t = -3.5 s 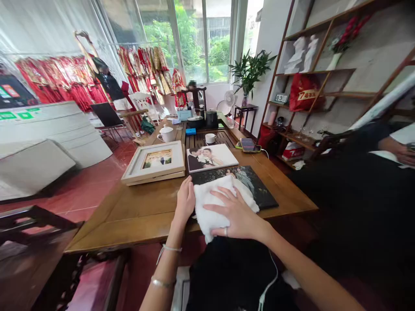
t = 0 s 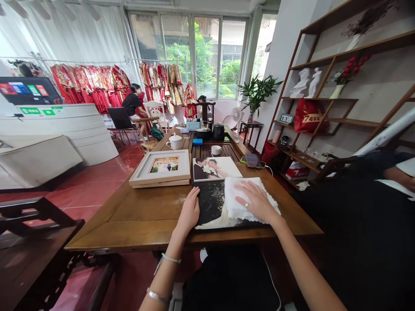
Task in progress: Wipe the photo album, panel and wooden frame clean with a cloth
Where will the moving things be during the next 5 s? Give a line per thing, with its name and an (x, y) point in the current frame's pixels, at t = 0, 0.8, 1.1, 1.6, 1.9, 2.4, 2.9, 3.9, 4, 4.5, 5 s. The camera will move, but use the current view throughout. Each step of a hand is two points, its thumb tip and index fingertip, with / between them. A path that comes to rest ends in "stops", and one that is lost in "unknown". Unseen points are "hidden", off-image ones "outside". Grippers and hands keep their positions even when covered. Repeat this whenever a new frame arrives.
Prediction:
white cleaning cloth: (250, 199) (242, 217) (240, 192) (230, 204) (238, 217) (226, 192) (235, 221) (225, 215) (232, 219) (249, 185) (257, 206)
right hand: (236, 197)/(234, 188) (229, 245)/(223, 213) (223, 206)/(223, 187) (215, 226)/(212, 200) (231, 244)/(220, 214) (211, 208)/(210, 188) (224, 252)/(216, 220) (210, 243)/(204, 215) (220, 248)/(213, 217) (238, 194)/(236, 180) (246, 226)/(242, 204)

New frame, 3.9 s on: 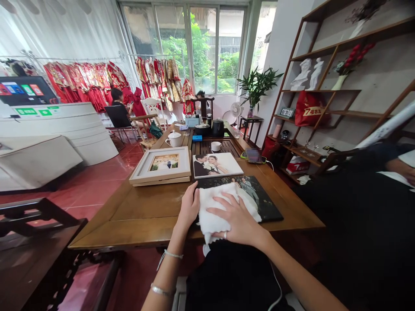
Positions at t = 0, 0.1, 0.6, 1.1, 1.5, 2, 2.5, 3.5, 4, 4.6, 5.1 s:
white cleaning cloth: (226, 211) (233, 215) (250, 180) (258, 201) (259, 198) (250, 181) (258, 209) (247, 209) (241, 184) (241, 208) (235, 183)
right hand: (212, 239)/(206, 211) (222, 243)/(214, 214) (238, 190)/(236, 176) (248, 221)/(243, 200) (247, 213)/(243, 195) (237, 192)/(235, 179) (246, 231)/(240, 206) (232, 233)/(228, 207) (227, 198)/(226, 182) (228, 233)/(223, 207) (220, 197)/(220, 182)

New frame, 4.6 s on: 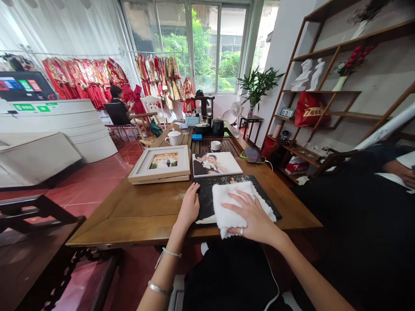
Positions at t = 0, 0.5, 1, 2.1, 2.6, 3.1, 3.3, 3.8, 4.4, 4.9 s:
white cleaning cloth: (240, 207) (235, 182) (234, 208) (229, 203) (224, 187) (223, 198) (229, 210) (217, 183) (229, 214) (252, 183)
right hand: (226, 232)/(222, 206) (220, 197)/(220, 181) (219, 232)/(215, 205) (213, 227)/(211, 201) (209, 202)/(209, 184) (208, 219)/(206, 196) (216, 238)/(209, 209) (202, 201)/(201, 182) (218, 245)/(211, 213) (241, 193)/(238, 178)

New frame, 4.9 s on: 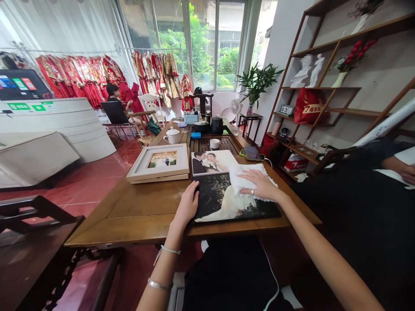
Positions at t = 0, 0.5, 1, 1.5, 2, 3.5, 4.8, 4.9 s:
white cleaning cloth: (251, 181) (256, 189) (256, 190) (251, 180) (256, 199) (250, 201) (243, 182) (241, 178)
right hand: (240, 191)/(237, 177) (244, 203)/(241, 186) (245, 205)/(240, 186) (238, 193)/(236, 179) (245, 216)/(240, 195) (241, 223)/(235, 199) (232, 197)/(229, 181) (229, 190)/(228, 175)

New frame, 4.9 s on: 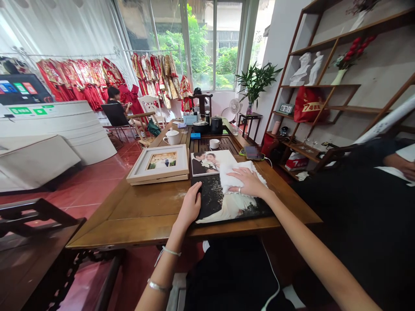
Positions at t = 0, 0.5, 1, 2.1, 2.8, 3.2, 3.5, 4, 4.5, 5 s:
white cleaning cloth: (241, 178) (244, 206) (250, 181) (239, 182) (244, 191) (235, 179) (232, 204) (238, 184) (225, 199) (231, 191)
right hand: (229, 190)/(227, 175) (238, 235)/(227, 207) (238, 194)/(236, 179) (224, 193)/(224, 178) (232, 209)/(229, 189) (222, 191)/(220, 176) (223, 229)/(216, 203) (225, 200)/(223, 182) (213, 224)/(208, 198) (216, 208)/(215, 188)

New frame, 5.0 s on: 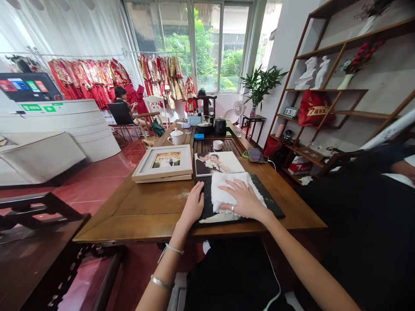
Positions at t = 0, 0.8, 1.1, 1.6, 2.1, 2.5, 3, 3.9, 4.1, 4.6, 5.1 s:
white cleaning cloth: (235, 192) (232, 209) (229, 191) (224, 191) (229, 199) (213, 182) (239, 207) (249, 178) (254, 187) (258, 194) (253, 183)
left hand: (202, 193)/(206, 183) (201, 194)/(205, 183) (201, 193)/(205, 183) (202, 194)/(206, 183) (198, 191)/(203, 183) (198, 188)/(199, 179) (204, 194)/(201, 184) stops
right hand: (219, 208)/(219, 189) (219, 238)/(213, 208) (215, 208)/(214, 188) (210, 210)/(209, 189) (216, 223)/(212, 197) (201, 201)/(198, 183) (228, 233)/(222, 206) (239, 182)/(236, 173) (243, 204)/(240, 186) (248, 192)/(245, 189) (241, 201)/(238, 179)

